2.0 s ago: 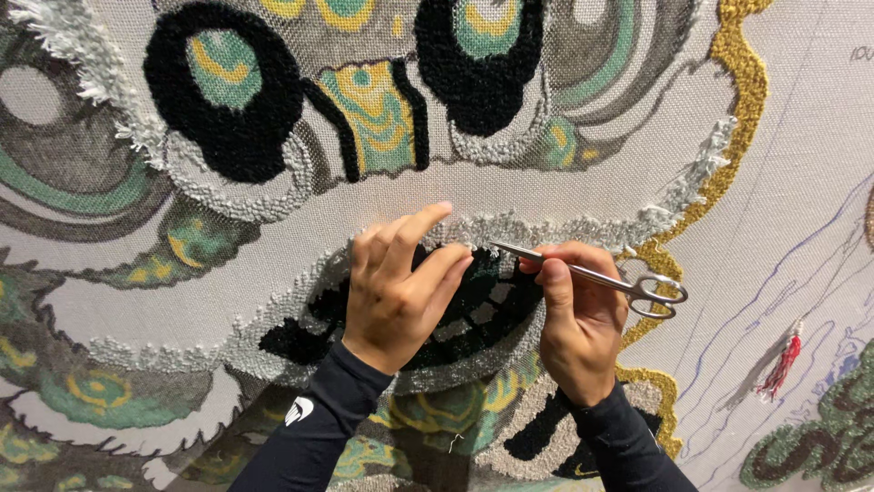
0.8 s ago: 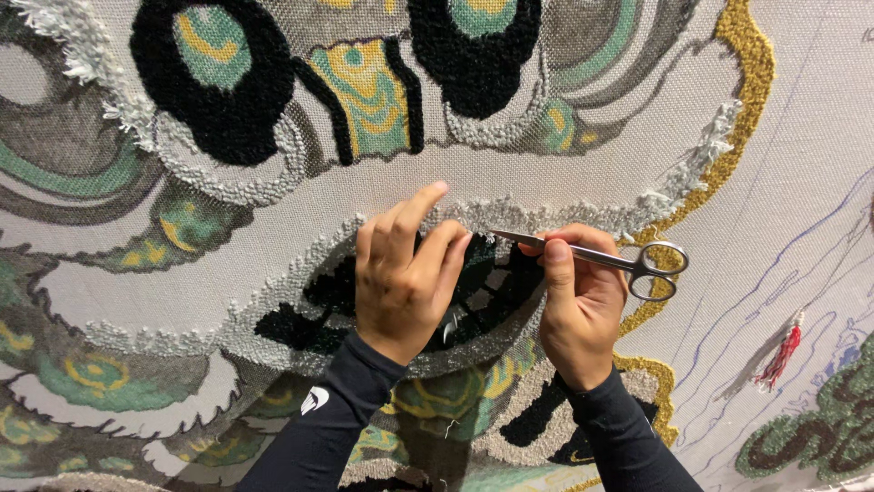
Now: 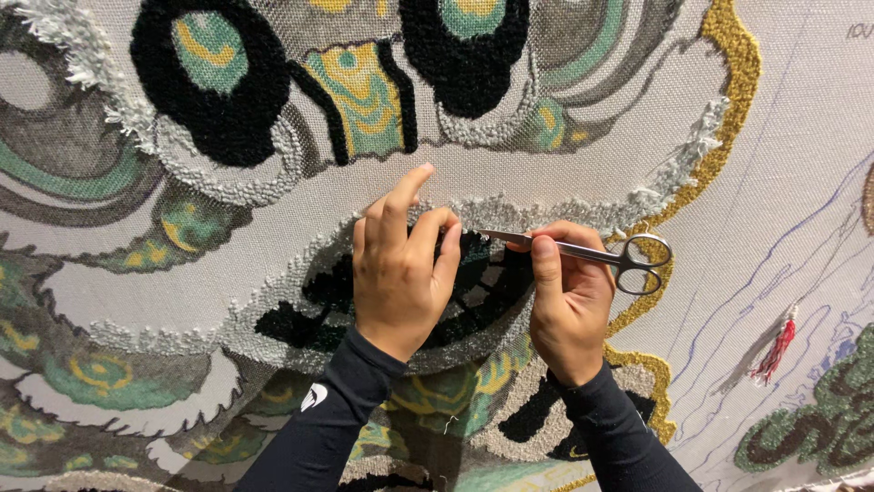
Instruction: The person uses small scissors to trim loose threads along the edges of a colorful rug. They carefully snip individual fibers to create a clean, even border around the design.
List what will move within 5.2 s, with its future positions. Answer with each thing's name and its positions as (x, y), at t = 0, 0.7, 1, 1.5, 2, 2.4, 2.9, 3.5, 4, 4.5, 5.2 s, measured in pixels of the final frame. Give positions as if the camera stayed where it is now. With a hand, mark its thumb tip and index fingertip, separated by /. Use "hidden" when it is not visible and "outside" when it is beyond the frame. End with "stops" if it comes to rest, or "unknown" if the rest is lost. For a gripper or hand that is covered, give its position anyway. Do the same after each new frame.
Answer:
small steel scissors: (587, 253) (587, 253) (590, 250) (588, 250) (583, 253) (548, 260) (562, 260) (561, 268) (568, 265) (502, 244) (527, 236)
left hand: (459, 231)/(447, 225) (465, 234)/(453, 225) (458, 243)/(446, 239) (457, 236)/(448, 233) (449, 239)/(441, 235) (438, 237)/(433, 230) (450, 248)/(445, 218) (452, 249)/(449, 236) (455, 252)/(446, 248) (459, 239)/(448, 234) (459, 245)/(453, 226)
right hand: (541, 245)/(541, 234) (542, 245)/(541, 234) (544, 241)/(543, 232) (545, 242)/(544, 230) (538, 244)/(537, 233) (505, 253)/(505, 244) (516, 251)/(519, 238) (513, 254)/(515, 242) (532, 248)/(524, 241) (460, 254)/(468, 220) (477, 237)/(474, 236)

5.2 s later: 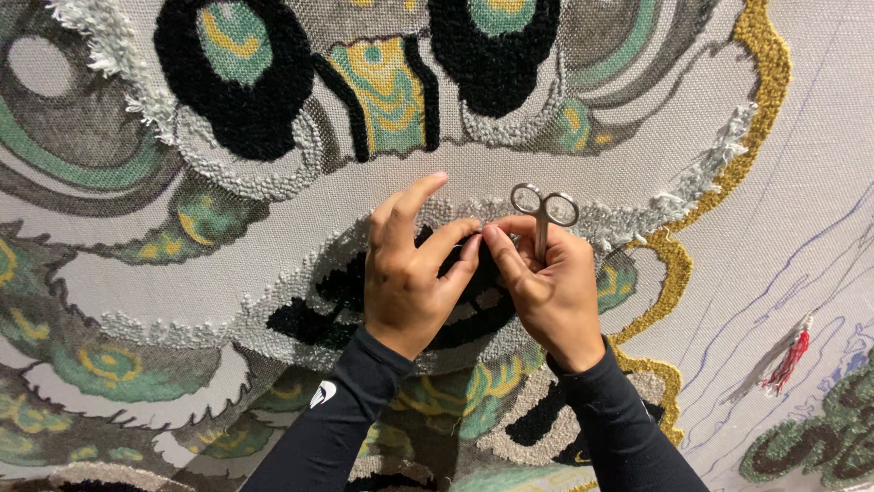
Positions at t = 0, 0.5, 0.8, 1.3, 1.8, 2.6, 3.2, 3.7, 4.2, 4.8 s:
small steel scissors: (541, 235) (612, 236) (576, 265) (550, 262) (549, 256) (579, 271) (564, 267) (569, 267) (577, 263) (565, 253)
short white thread: (463, 242) (446, 246) (444, 248) (444, 248) (444, 248) hidden hidden hidden hidden hidden
right hand: (490, 236)/(487, 235) (597, 227)/(555, 219) (532, 248)/(525, 234) (510, 243)/(510, 233) (510, 241)/(510, 230) (542, 249)/(537, 237) (525, 243)/(523, 234) (528, 245)/(524, 235) (537, 238)/(529, 229) (523, 231)/(520, 226)

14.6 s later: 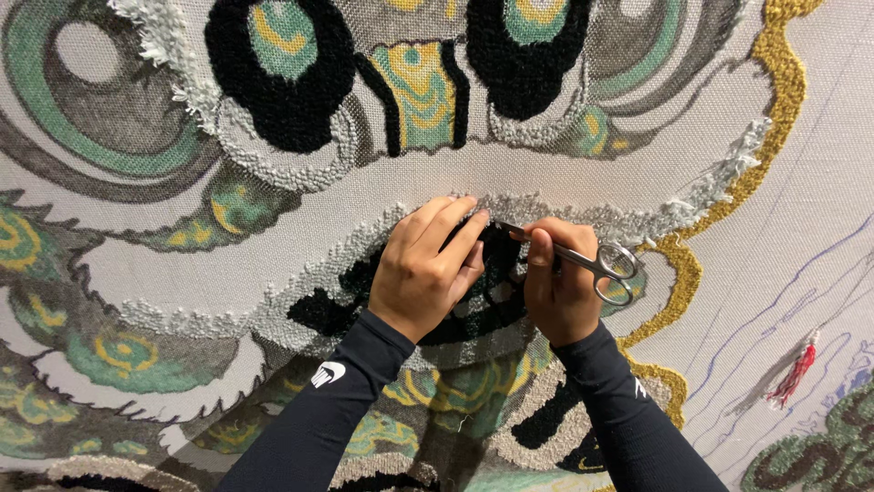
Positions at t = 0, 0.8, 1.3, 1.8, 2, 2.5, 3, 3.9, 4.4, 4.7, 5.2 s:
small steel scissors: (575, 257) (584, 257) (575, 252) (564, 250) (580, 255) (568, 251) (567, 253) (569, 252) (557, 251) (566, 253) (571, 254)

